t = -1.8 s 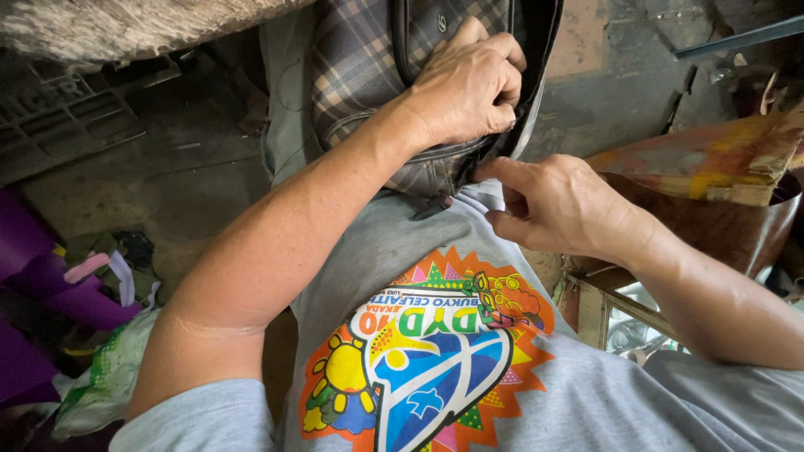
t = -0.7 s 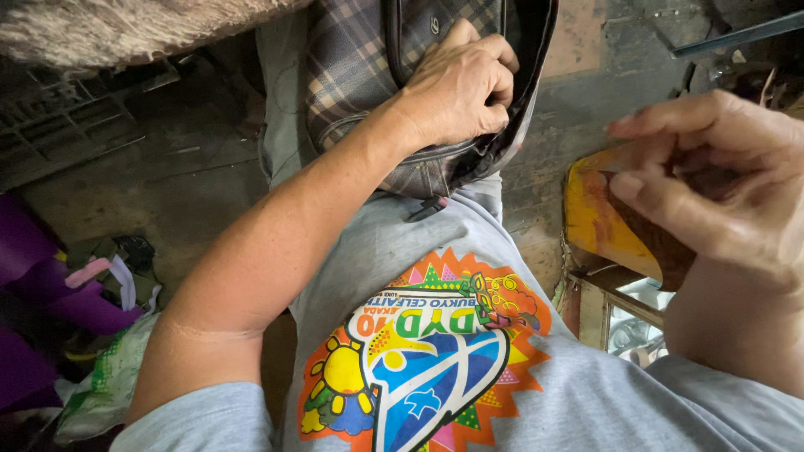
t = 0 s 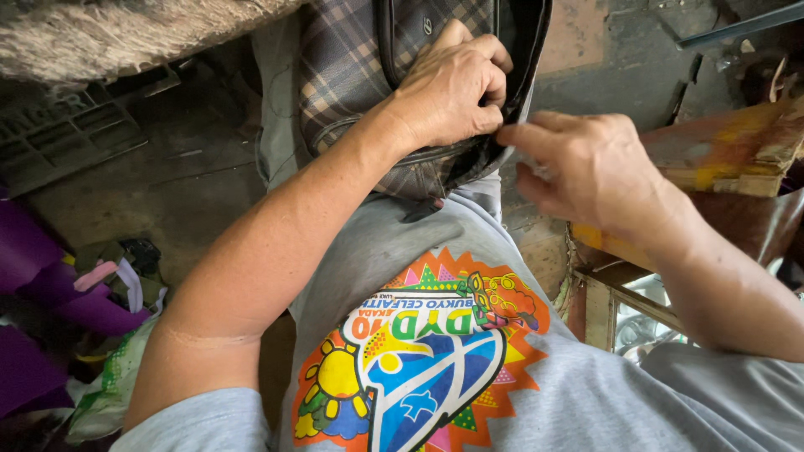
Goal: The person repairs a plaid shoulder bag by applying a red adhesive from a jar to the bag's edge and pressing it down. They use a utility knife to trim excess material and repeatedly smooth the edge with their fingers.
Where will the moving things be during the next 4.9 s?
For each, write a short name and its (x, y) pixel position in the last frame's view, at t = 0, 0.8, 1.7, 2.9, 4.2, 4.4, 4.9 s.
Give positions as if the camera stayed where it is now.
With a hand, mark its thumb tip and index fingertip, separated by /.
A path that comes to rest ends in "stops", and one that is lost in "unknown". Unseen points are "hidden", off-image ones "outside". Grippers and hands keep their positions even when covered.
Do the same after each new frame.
right hand: (528, 173)/(503, 138) (538, 183)/(503, 152) (534, 160)/(521, 120) (563, 111)/(528, 92) (634, 7)/(677, 5) (553, 132)/(519, 120) (495, 193)/(480, 169)

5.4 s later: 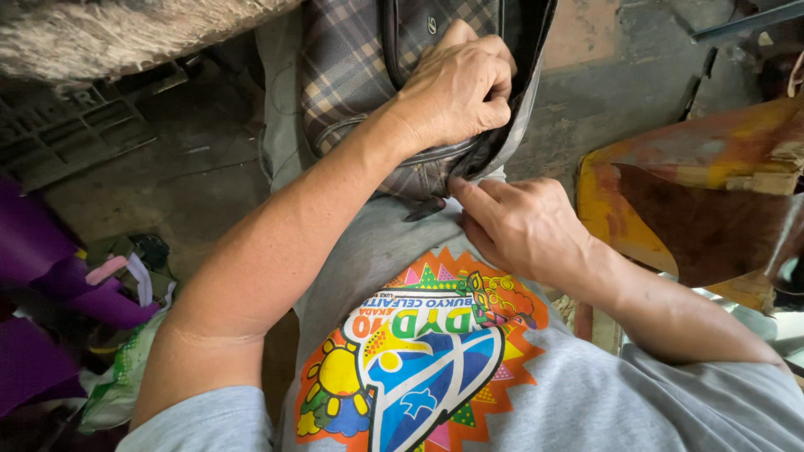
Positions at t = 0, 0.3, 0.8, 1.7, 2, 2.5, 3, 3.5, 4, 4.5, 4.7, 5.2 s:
brown plaid shoulder bag: (411, 85) (411, 86) (428, 75) (431, 66) stops
left hand: (500, 106)/(494, 111) (515, 75)/(514, 88) (465, 148)/(469, 128) (472, 145)/(464, 145) (455, 155)/(449, 164) (468, 140)/(449, 153) (451, 159)/(451, 164) (456, 168)/(452, 159) (461, 157)/(448, 169) (463, 155)/(453, 172) (455, 168)/(455, 174) (470, 162)/(451, 173)
right hand: (467, 217)/(456, 188) (532, 186)/(525, 157) (522, 141)/(579, 82) (524, 139)/(565, 81) (521, 139)/(563, 79) (520, 137)/(563, 77) (517, 135)/(560, 75) stops

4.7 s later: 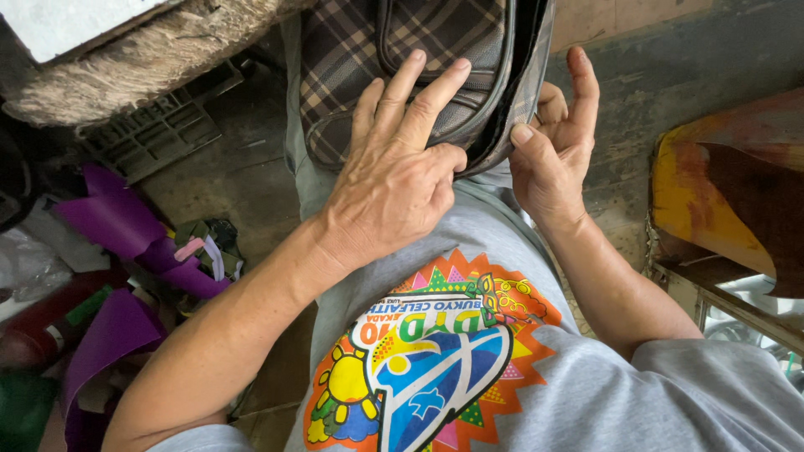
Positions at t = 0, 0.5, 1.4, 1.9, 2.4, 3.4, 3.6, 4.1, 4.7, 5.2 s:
left hand: (442, 172)/(444, 177) (460, 165)/(441, 177) (501, 167)/(482, 166) (504, 170)/(488, 174) (498, 190)/(472, 138) (507, 196)/(502, 125) (503, 195)/(496, 122) (509, 135)/(516, 72) (517, 116)/(511, 69) (495, 166)/(487, 117)
right hand: (520, 130)/(578, 54) (521, 131)/(579, 54) (519, 144)/(578, 64) (519, 151)/(581, 74) (505, 163)/(573, 81) (507, 158)/(571, 79) (507, 159)/(573, 78) (511, 157)/(577, 76) (507, 148)/(576, 65) (505, 150)/(570, 64)

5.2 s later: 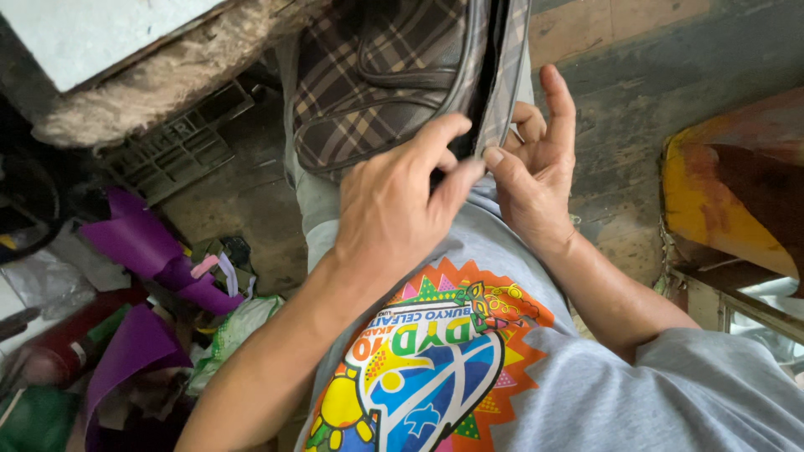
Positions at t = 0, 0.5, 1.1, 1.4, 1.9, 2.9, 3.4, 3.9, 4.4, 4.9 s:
left hand: (478, 169)/(468, 123) (423, 201)/(441, 151) (460, 167)/(483, 148) (484, 160)/(480, 145) (460, 130)/(444, 138) (456, 143)/(454, 151) (459, 154)/(456, 154) (481, 150)/(469, 157) (485, 151)/(481, 145) (470, 140)/(477, 128)
right hand: (491, 155)/(552, 72) (505, 149)/(560, 73) stops

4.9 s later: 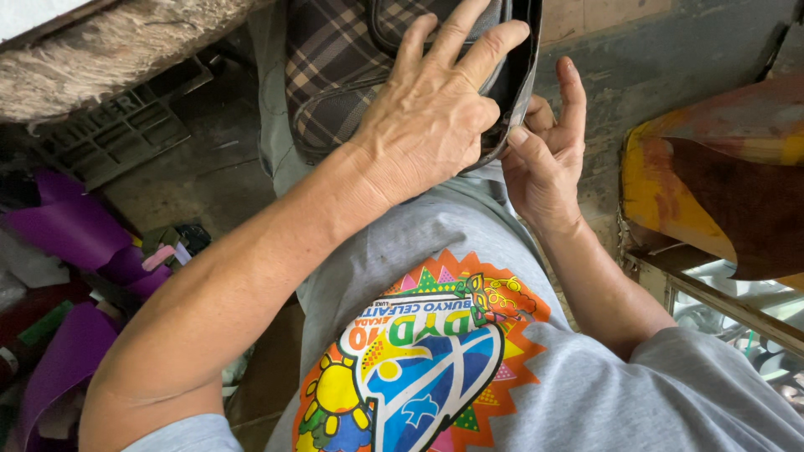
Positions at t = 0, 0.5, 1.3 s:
left hand: (476, 126)/(483, 114) (473, 127)/(468, 132) (487, 112)/(481, 108)

